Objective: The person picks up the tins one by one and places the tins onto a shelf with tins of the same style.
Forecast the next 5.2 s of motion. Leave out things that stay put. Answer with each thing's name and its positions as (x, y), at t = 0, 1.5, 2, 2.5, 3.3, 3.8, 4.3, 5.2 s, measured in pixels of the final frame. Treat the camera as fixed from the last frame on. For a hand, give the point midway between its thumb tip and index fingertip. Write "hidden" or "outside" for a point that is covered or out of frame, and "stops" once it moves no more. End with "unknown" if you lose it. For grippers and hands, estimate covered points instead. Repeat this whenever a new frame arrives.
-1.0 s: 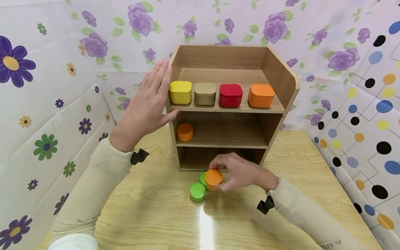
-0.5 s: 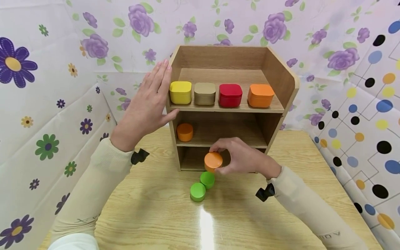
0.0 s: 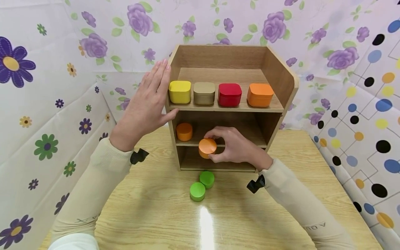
round orange tin: (208, 148) (203, 132) stops
round green tin: (207, 179) (207, 179) (207, 179) (207, 179) (207, 179) (207, 179) (207, 180) (216, 179)
right hand: (205, 148) (200, 132) (208, 136) (216, 152) (209, 173) (205, 177) (205, 178) (214, 178)

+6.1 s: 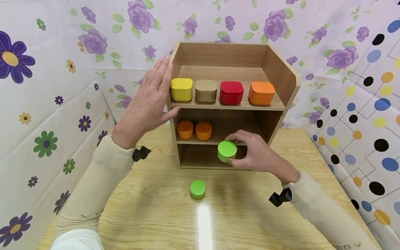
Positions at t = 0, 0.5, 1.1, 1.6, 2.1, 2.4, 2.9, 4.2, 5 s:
round green tin: (227, 151) (227, 138) (225, 131) stops
right hand: (224, 151) (224, 138) (222, 131) (221, 131) (222, 130) (224, 130) (218, 141) (196, 182) (194, 188)

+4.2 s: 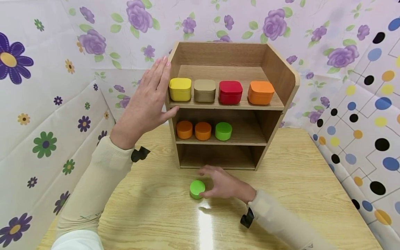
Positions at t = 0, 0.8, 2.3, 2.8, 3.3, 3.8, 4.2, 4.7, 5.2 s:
round green tin: (198, 190) (197, 190) (232, 181) (241, 166) (246, 151) (247, 140) (246, 135) stops
right hand: (195, 182) (193, 189) (227, 180) (237, 165) (242, 150) (242, 139) (242, 134) (242, 131) (241, 130)

